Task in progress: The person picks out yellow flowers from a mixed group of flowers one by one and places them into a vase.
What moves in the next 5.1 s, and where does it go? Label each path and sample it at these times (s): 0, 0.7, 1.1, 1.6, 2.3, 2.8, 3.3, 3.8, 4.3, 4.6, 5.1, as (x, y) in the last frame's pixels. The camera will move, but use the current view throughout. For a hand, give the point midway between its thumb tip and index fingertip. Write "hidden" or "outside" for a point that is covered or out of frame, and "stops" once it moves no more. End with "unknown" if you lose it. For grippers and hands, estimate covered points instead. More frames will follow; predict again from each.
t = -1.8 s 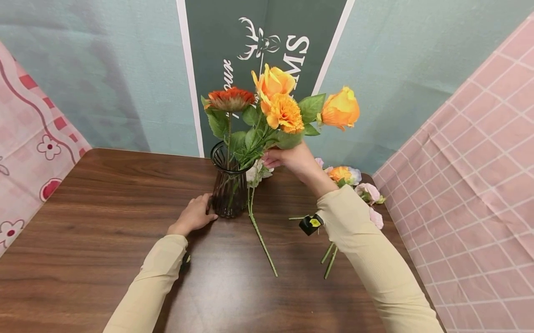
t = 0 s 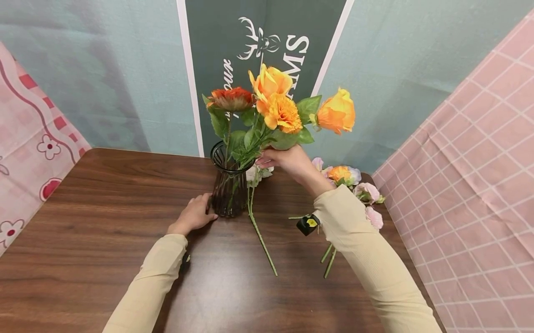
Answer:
orange-yellow rose with leafy stem: (297, 129) (294, 130) (287, 133) stops
right hand: (265, 151) (263, 155) (259, 163) (259, 162) (263, 163) (273, 169) (293, 184) (315, 200) (340, 214) (351, 222) (351, 229)

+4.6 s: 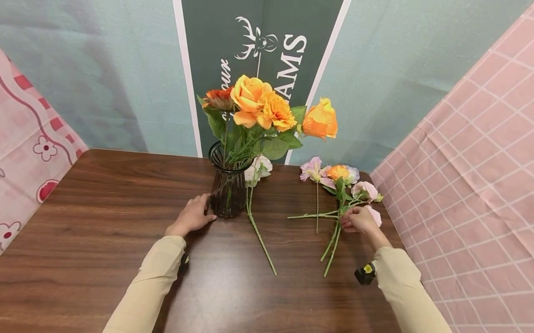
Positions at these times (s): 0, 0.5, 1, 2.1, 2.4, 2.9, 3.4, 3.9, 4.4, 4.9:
yellow rosebud with leafy stem: (341, 203) (341, 203) (341, 204) (340, 208) (340, 208) (338, 206) (335, 204) (332, 204) stops
right hand: (350, 221) (350, 228) (346, 229) (346, 230) (345, 230) (345, 226) (342, 224) (337, 222) stops

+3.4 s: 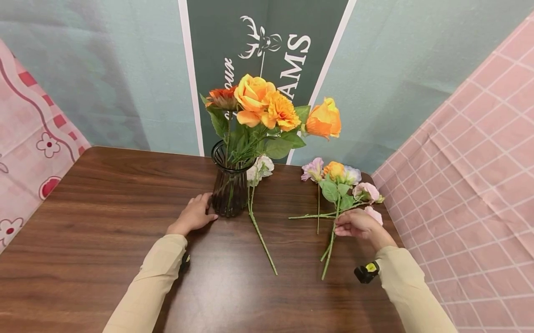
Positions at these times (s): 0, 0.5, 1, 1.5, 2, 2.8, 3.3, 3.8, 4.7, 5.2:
yellow rosebud with leafy stem: (337, 204) (334, 205) (333, 205) (332, 205) (333, 204) (332, 199) (327, 193) (321, 186) (319, 175) (321, 170)
right hand: (343, 225) (339, 222) (337, 222) (337, 222) (338, 222) (334, 215) (326, 207) (319, 202) (313, 190) (313, 184)

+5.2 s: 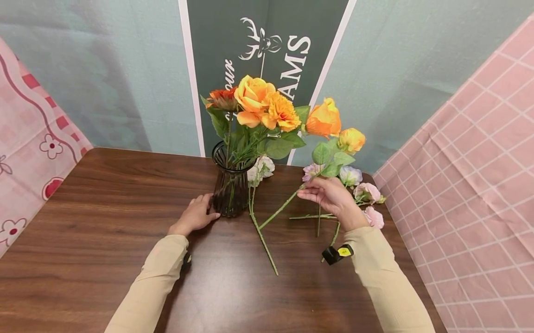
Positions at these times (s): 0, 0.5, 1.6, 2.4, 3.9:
yellow rosebud with leafy stem: (321, 170) (322, 163) (328, 151) (328, 147) (335, 138)
right hand: (313, 184) (314, 177) (320, 159) (320, 153) (319, 147)

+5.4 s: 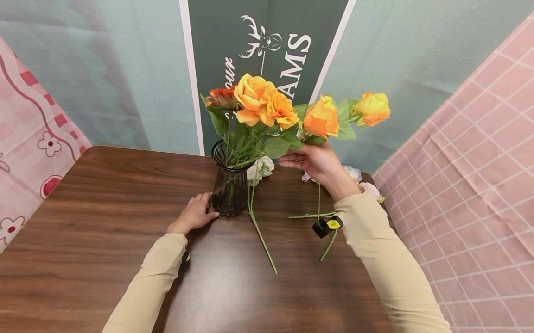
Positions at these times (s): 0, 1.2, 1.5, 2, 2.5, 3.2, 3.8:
yellow rosebud with leafy stem: (323, 132) (318, 136) (317, 136) (313, 133) (305, 132) (299, 134) (300, 136)
right hand: (294, 141) (286, 140) (288, 149) (285, 147) (278, 155) (265, 159) (265, 159)

